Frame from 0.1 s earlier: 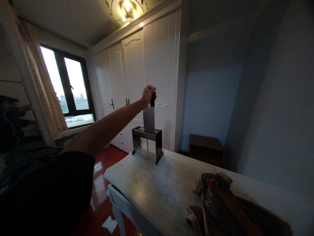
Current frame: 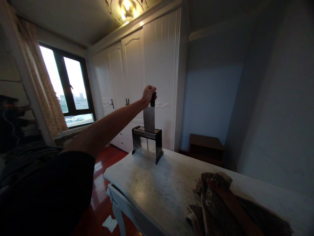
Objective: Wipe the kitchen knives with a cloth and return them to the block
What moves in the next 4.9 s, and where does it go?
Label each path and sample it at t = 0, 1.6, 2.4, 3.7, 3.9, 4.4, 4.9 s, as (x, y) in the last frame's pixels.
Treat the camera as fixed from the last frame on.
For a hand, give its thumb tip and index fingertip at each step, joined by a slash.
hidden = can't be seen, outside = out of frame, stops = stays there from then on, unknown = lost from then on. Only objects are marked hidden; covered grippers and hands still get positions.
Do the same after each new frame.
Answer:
black-handled cleaver: (150, 117) (150, 141) (152, 137) stops
gray-brown cloth: (218, 208) (223, 214) (224, 214) (230, 209) (256, 221) outside outside
left hand: (154, 89)/(154, 89) (154, 117)/(153, 118) (154, 120)/(152, 114) (188, 177)/(193, 179) (187, 177)/(192, 179) (188, 175)/(191, 177) (188, 173)/(189, 175)
right hand: (207, 178)/(205, 180) (207, 179)/(206, 181) (208, 178)/(207, 181) (219, 179)/(219, 181) (237, 187)/(238, 191) outside outside

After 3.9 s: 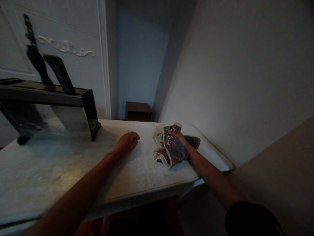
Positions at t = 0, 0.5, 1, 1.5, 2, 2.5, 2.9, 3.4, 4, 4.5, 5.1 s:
black-handled cleaver: (70, 102) (70, 102) (70, 102) (70, 102) (70, 102) (70, 102) (69, 104) (113, 107) (165, 112) (191, 116) (204, 118)
gray-brown cloth: (173, 146) (205, 149) (214, 150) (208, 152) stops
black and steel knife block: (50, 110) (50, 110) (50, 110) (50, 110) (50, 110) (54, 113) (55, 113) (101, 115) (155, 118) (182, 119) (195, 120)
knife with curved black handle: (48, 81) (48, 81) (48, 81) (48, 81) (48, 81) (46, 84) (48, 83) (99, 91) (158, 99) (185, 104) (200, 106)
left hand: (136, 140)/(139, 140) (136, 139)/(138, 139) (136, 137)/(137, 138) (125, 136)/(129, 135) (11, 141)/outside (19, 123)/(32, 123) (22, 123)/(29, 131) (75, 125)/(81, 122) (138, 124)/(136, 120) (167, 125)/(164, 120) (183, 127)/(180, 122)
right hand: (169, 132)/(169, 134) (198, 137)/(198, 131) (187, 150)/(184, 148) (159, 147)/(155, 143) (117, 139)/(117, 130) (88, 125)/(98, 112) (91, 126)/(92, 114) (124, 124)/(120, 116) (168, 127)/(166, 123) (192, 126)/(189, 122) (204, 127)/(202, 123)

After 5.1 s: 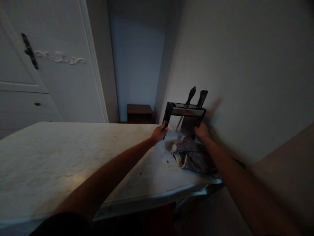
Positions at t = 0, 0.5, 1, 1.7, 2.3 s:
left hand: (167, 129)/(166, 123) (167, 136)/(164, 128) (133, 138)/(133, 129) (109, 144)/(115, 143) (109, 145)/(114, 144)
right hand: (195, 127)/(194, 124) (196, 131)/(197, 127) (154, 133)/(153, 127) (116, 143)/(118, 142) (113, 149)/(111, 149)

